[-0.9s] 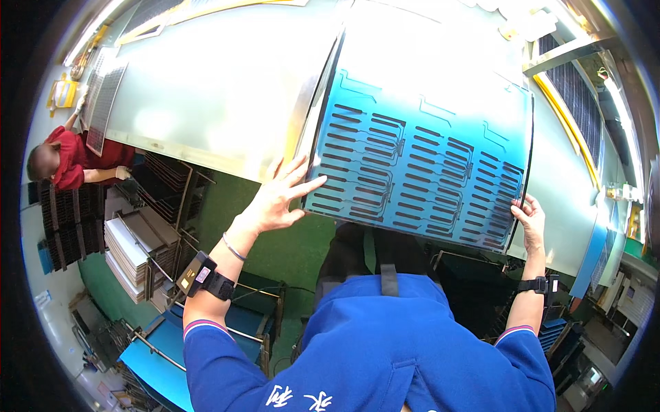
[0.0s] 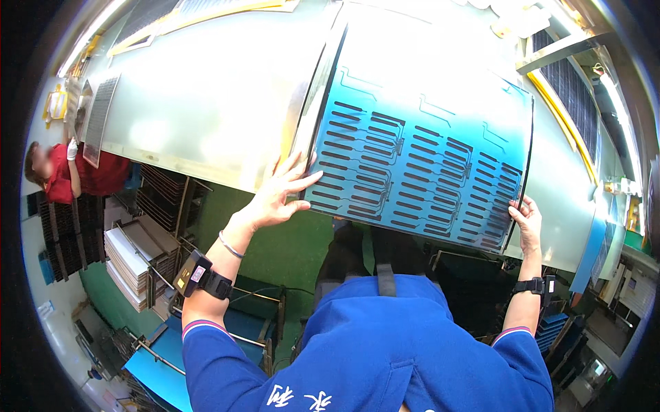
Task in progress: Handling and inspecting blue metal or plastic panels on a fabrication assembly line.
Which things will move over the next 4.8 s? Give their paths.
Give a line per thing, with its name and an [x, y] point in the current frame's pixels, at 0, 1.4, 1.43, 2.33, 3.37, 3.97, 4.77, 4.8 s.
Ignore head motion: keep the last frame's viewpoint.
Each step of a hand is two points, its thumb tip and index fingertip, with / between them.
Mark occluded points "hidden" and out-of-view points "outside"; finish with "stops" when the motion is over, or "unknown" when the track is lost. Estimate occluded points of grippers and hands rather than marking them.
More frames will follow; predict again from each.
blue panel with black circuit pattern: [423, 136] [440, 136] [439, 135] [444, 132] [435, 141] [428, 143] [434, 136] [432, 136]
left hand: [306, 207]/[324, 174] [294, 212]/[309, 180] [294, 212]/[308, 181] [294, 215]/[305, 182] [366, 47]/[360, 29] [352, 30]/[348, 26] [354, 43]/[333, 18] [356, 46]/[336, 22]
right hand: [512, 209]/[519, 194] [525, 112]/[526, 102] [524, 110]/[525, 100] [518, 109]/[517, 99] [507, 162]/[531, 144] [488, 254]/[516, 218] [506, 111]/[520, 101] [508, 114]/[522, 105]

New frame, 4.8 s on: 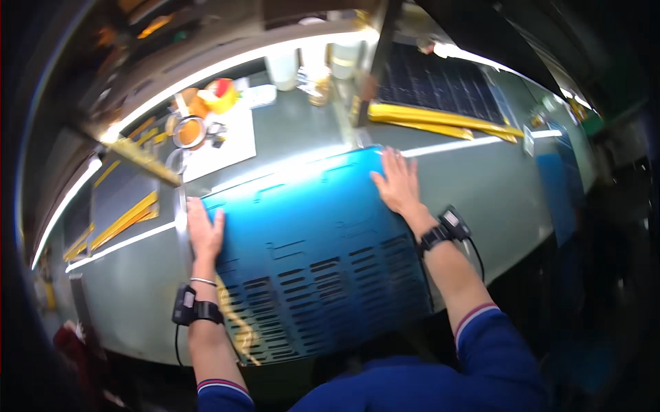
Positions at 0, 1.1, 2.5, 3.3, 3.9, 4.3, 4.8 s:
blue panel with black circuit pattern: [315, 255] [306, 301] outside outside hidden hidden hidden
blue panel with black circuit pattern: [495, 36] [495, 36] [505, 33] [507, 125] [395, 303] [244, 313] [171, 298]
left hand: [219, 215]/[195, 201] [206, 351]/[216, 342] [224, 381]/[215, 353] [328, 334]/[329, 304] [322, 371]/[325, 364] [202, 383]/[203, 377] [139, 357]/[130, 349]
right hand: [377, 178]/[389, 154] [436, 301]/[424, 297] [539, 39]/[542, 46] [534, 210]/[539, 195] [385, 372]/[387, 362] [335, 381]/[329, 377] [356, 367]/[360, 359]

